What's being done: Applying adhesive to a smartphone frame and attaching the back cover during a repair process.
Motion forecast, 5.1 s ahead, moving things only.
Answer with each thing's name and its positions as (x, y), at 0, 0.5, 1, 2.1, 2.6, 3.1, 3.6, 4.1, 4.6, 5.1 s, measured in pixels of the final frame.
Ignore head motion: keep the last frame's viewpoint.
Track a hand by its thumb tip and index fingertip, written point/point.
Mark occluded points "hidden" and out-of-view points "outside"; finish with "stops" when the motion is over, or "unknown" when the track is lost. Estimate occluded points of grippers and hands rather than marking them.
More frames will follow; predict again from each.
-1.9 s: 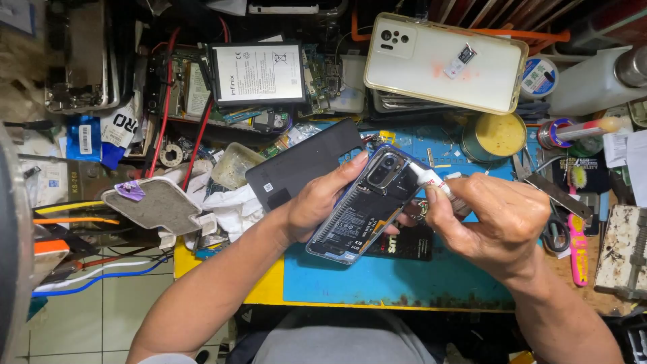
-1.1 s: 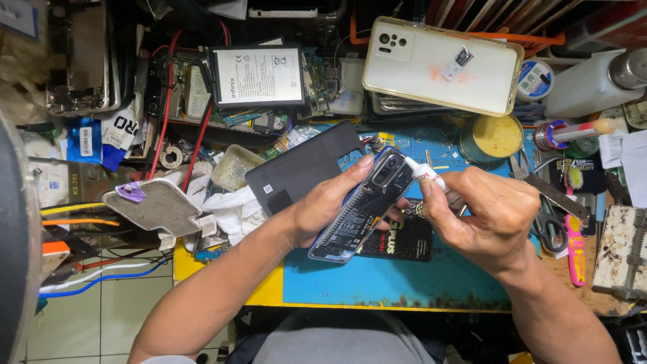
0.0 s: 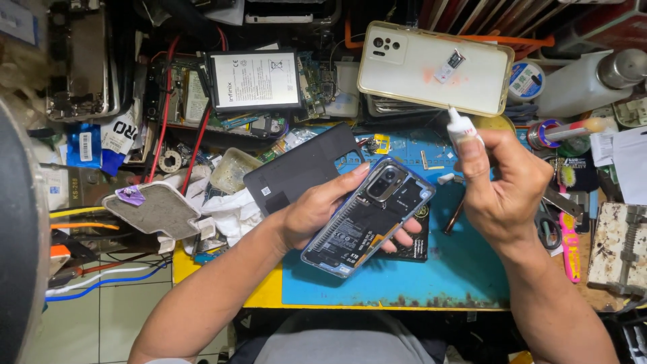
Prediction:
blue smartphone: (368, 217) (357, 197) (359, 197) (362, 222) (362, 226) (362, 224) (366, 232) (365, 231) (366, 245) (367, 244)
small adhesive tube: (465, 138) (435, 134) (402, 140) (415, 183) (413, 185) (414, 186) (421, 195) (419, 193) (422, 219) (428, 218)
small white tube cap: (446, 179) (447, 179) (448, 178) (414, 175) (414, 177) (415, 178) (420, 188) (419, 187) (422, 215) (426, 211)
left hand: (365, 166)/(417, 208) (322, 145)/(394, 168) (335, 143)/(402, 158) (353, 173)/(405, 212) (355, 182)/(404, 216) (358, 173)/(406, 217) (362, 184)/(411, 220) (361, 184)/(409, 223) (373, 206)/(403, 248) (372, 206)/(409, 237)
right hand: (471, 139)/(466, 148) (432, 154)/(450, 131) (447, 183)/(443, 168) (455, 173)/(451, 147) (451, 176)/(448, 172) (445, 170)/(448, 162) (448, 170)/(441, 164) (445, 172)/(437, 167) (453, 205)/(440, 199) (442, 217)/(426, 192)

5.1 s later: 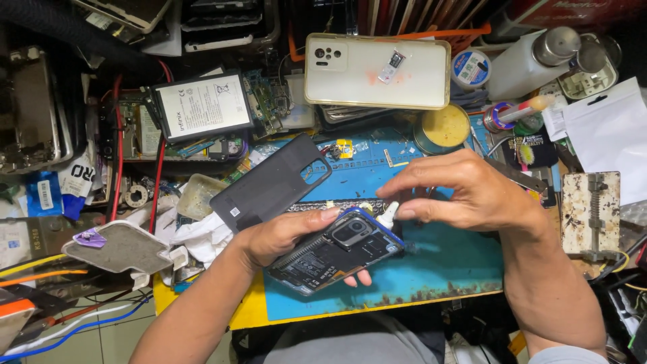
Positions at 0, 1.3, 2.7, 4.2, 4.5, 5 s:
blue smartphone: (336, 252) (240, 163) (313, 185) (305, 184) (310, 187) (320, 190)
phone back cover: (270, 183) (270, 183) (270, 183) (354, 126) (388, 99) (442, 63)
small adhesive tube: (386, 218) (400, 173) stops
small white tube cap: (391, 210) (400, 139) stops
left hand: (333, 214)/(378, 237) (174, 132)/(264, 112) (264, 135)/(345, 147) (254, 140)/(339, 130) (259, 138)/(345, 136) (275, 143)/(353, 149)
right hand: (400, 215)/(383, 193) (346, 174)/(318, 161) (437, 107)/(419, 96) (334, 193)/(359, 125) (371, 158)/(398, 98) (401, 142)/(451, 68)

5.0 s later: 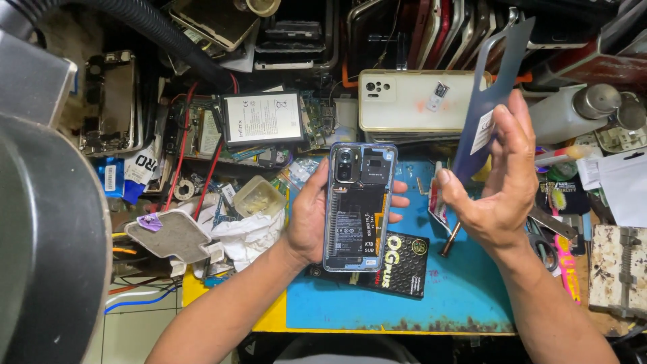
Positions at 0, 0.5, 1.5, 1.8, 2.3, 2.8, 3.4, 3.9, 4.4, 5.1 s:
blue smartphone: (359, 207) (351, 200) (348, 189) (343, 187) (332, 182) (330, 177) (337, 186) (295, 169) (325, 182) (332, 186)
phone back cover: (489, 106) (467, 112) (468, 114) (457, 119) (406, 149) (417, 140) (413, 144) (401, 171) (366, 168) (339, 185)
left hand: (325, 159)/(394, 174) (316, 152)/(386, 160) (308, 152)/(385, 154) (298, 151)/(382, 150) (285, 148)/(373, 145) (282, 145)/(368, 136) (300, 154)/(365, 141) (237, 148)/(333, 119) (280, 161)/(349, 137) (289, 173)/(358, 155)
right hand: (442, 172)/(500, 112) (530, 150)/(458, 119) (525, 150)/(444, 122) (515, 147)/(440, 124) (451, 173)/(401, 151) (450, 192)/(417, 144) (428, 207)/(420, 148) (427, 226)/(423, 171) (372, 234)/(385, 178) (345, 248)/(357, 193)

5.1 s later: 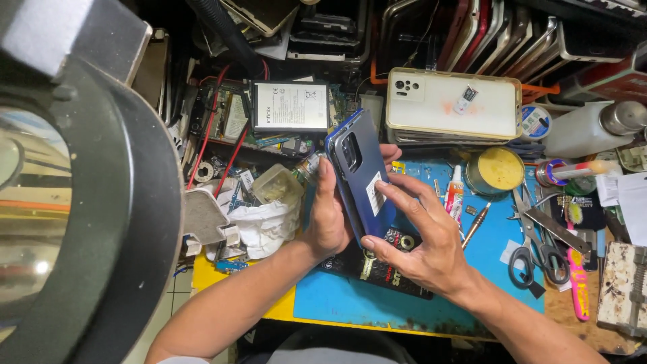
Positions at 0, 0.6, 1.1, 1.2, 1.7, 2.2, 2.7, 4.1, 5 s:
blue smartphone: (359, 177) (361, 179) (362, 180) (362, 180) (371, 192) (399, 223) (400, 228) (362, 180) (393, 174)
phone back cover: (365, 177) (364, 179) (364, 180) (364, 180) (371, 192) (399, 223) (400, 228) (362, 180) hidden
left hand: (320, 160)/(387, 149) (325, 165)/(373, 131) (328, 169)/(375, 134) (327, 168)/(376, 136) (374, 190)/(404, 159) (418, 225)/(435, 214) (421, 230)/(439, 223) (352, 165)/(383, 147) (386, 179)/(389, 165)
right hand: (365, 240)/(382, 186) (362, 242)/(379, 187) (360, 243)/(378, 188) (361, 243)/(378, 188) (382, 230)/(403, 185) (425, 196)/(428, 174) (433, 188)/(430, 182) (371, 235)/(377, 207) (384, 209)/(434, 155)

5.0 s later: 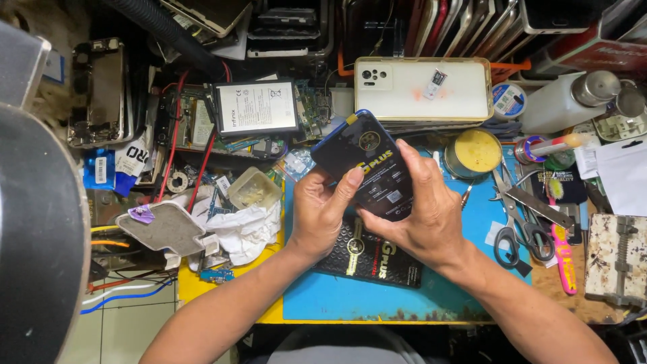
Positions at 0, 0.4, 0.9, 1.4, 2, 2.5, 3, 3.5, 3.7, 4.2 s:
blue smartphone: (366, 168) (368, 164) (379, 177) (364, 162) (364, 163) (371, 171) (363, 162) stops
left hand: (358, 174)/(362, 159) (337, 169)/(377, 151) (351, 172)/(395, 164) (327, 157)/(383, 152) (328, 159)/(383, 153) (334, 159)/(386, 155) (326, 156)/(381, 155) (328, 150)/(385, 151) (325, 149)/(391, 160) (324, 150)/(388, 158)
right hand: (363, 203)/(405, 145) (360, 218)/(401, 136) (408, 172)/(408, 157) (377, 209)/(392, 136) (381, 205)/(394, 135) (394, 187)/(398, 144) (382, 205)/(396, 129) (378, 214)/(392, 129) (375, 212)/(396, 131) (372, 220)/(397, 132)

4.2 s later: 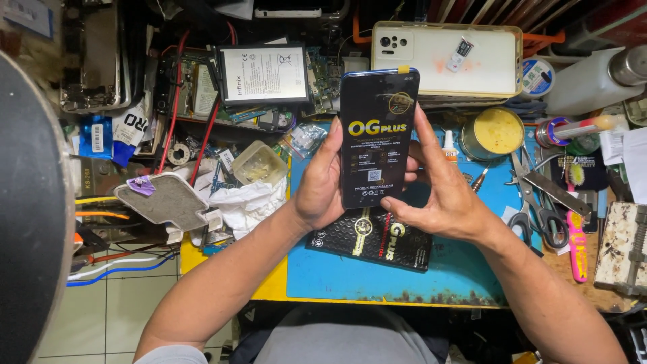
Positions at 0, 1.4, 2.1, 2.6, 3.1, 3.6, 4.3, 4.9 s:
blue smartphone: (377, 139) (410, 187) (381, 147) (373, 139) (369, 142) (368, 145) (395, 144) (384, 135)
left hand: (336, 123)/(405, 135) (396, 180)/(430, 201) (351, 126)/(409, 133) (346, 131)/(394, 121) (364, 148)/(369, 107) (363, 149)/(363, 108) (359, 131)/(410, 131) (351, 128)/(398, 125)
right hand: (383, 201)/(417, 106) (457, 147)/(443, 136) (410, 165)/(415, 120) (381, 182)/(421, 107) (374, 211)/(386, 168) (386, 204)/(388, 172) (425, 145)/(411, 147) (374, 193)/(396, 122)

